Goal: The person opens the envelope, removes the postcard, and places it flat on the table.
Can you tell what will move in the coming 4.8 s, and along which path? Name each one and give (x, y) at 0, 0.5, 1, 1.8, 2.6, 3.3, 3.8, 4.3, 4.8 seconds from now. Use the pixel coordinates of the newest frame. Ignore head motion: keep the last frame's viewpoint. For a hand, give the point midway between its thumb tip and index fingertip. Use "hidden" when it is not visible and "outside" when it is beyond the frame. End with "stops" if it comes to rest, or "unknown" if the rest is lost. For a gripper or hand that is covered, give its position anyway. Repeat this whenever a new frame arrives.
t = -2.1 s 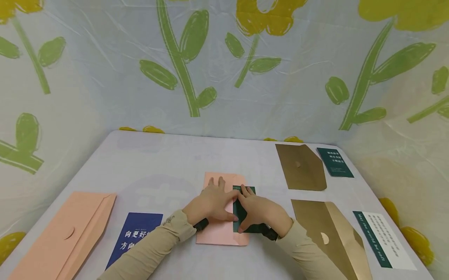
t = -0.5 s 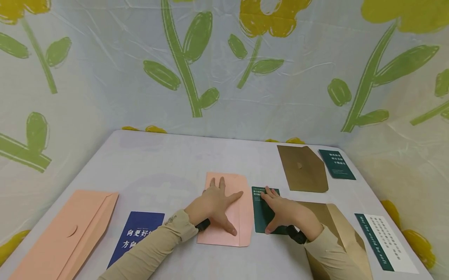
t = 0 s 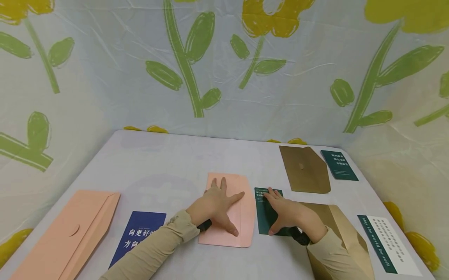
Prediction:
pink envelope: (227, 209) (227, 210) (227, 210) (227, 199) (226, 183) (224, 174) (219, 170) (203, 166) (184, 165)
green postcard with small text: (272, 212) (273, 211) (273, 208) (270, 197) (267, 184) (263, 172) (260, 166) (254, 162) (248, 160)
left hand: (242, 213) (243, 213) (242, 213) (241, 202) (239, 187) (237, 176) (232, 171) (217, 167) (197, 166)
right hand: (266, 214) (265, 215) (265, 211) (263, 200) (259, 186) (256, 173) (253, 167) (248, 163) (242, 161)

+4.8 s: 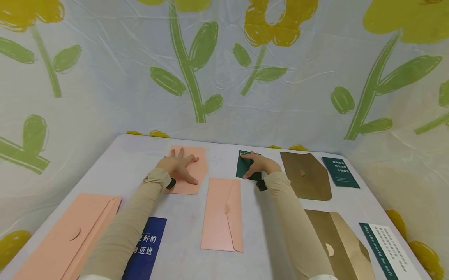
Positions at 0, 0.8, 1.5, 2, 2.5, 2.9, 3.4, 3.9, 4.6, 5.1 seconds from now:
pink envelope: (186, 169) (166, 166) (149, 164) (140, 163) (138, 163) (135, 163) (130, 163) (125, 163) stops
green postcard with small text: (249, 165) (231, 161) (208, 161) (189, 165) (179, 168) (176, 169) (173, 168) (168, 167) stops
left hand: (198, 170) (177, 169) (161, 167) (152, 166) (151, 166) (147, 166) (142, 167) (138, 168) (141, 168) (143, 167)
right hand: (244, 166) (225, 163) (201, 164) (181, 170) (170, 174) (168, 173) (166, 172) (163, 174) (165, 167) (168, 178)

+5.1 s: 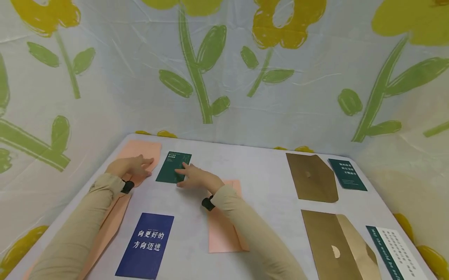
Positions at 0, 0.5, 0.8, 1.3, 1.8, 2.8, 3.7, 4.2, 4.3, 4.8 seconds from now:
right hand: (176, 178) (179, 180) (201, 168) (242, 175) (246, 203) (238, 227) (232, 227) (233, 226) (234, 224) (248, 217)

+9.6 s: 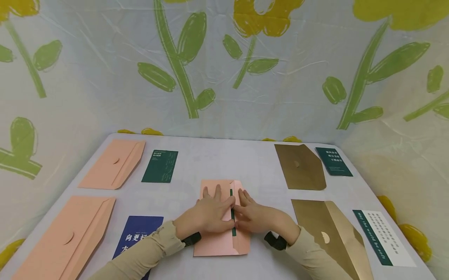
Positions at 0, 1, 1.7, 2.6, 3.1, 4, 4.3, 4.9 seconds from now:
green postcard with large white text: (233, 213) (238, 214) (239, 215) (242, 214) (249, 214) (256, 216) (255, 215) (260, 216)
right hand: (234, 215) (243, 202) (246, 203) (251, 197) (258, 197) (262, 200) (242, 209) (246, 217)

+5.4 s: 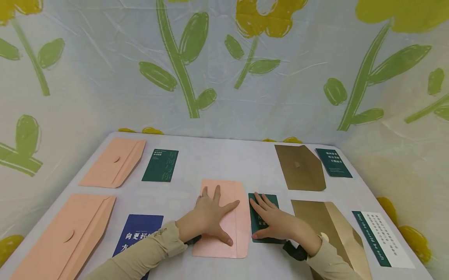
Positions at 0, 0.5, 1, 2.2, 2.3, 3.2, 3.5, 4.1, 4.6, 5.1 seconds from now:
pink envelope: (221, 218) (215, 220) (206, 220) (203, 209) (203, 206) (208, 185) (209, 179) (210, 172) (211, 168) (210, 168)
green postcard with large white text: (266, 218) (270, 219) (272, 220) (267, 207) (265, 205) (256, 183) (254, 179) (252, 171) stops
left hand: (236, 223) (230, 226) (222, 228) (218, 216) (218, 213) (220, 189) (220, 184) (220, 176) (220, 172) (222, 171)
right hand: (252, 218) (256, 219) (257, 221) (253, 208) (253, 205) (244, 183) unknown

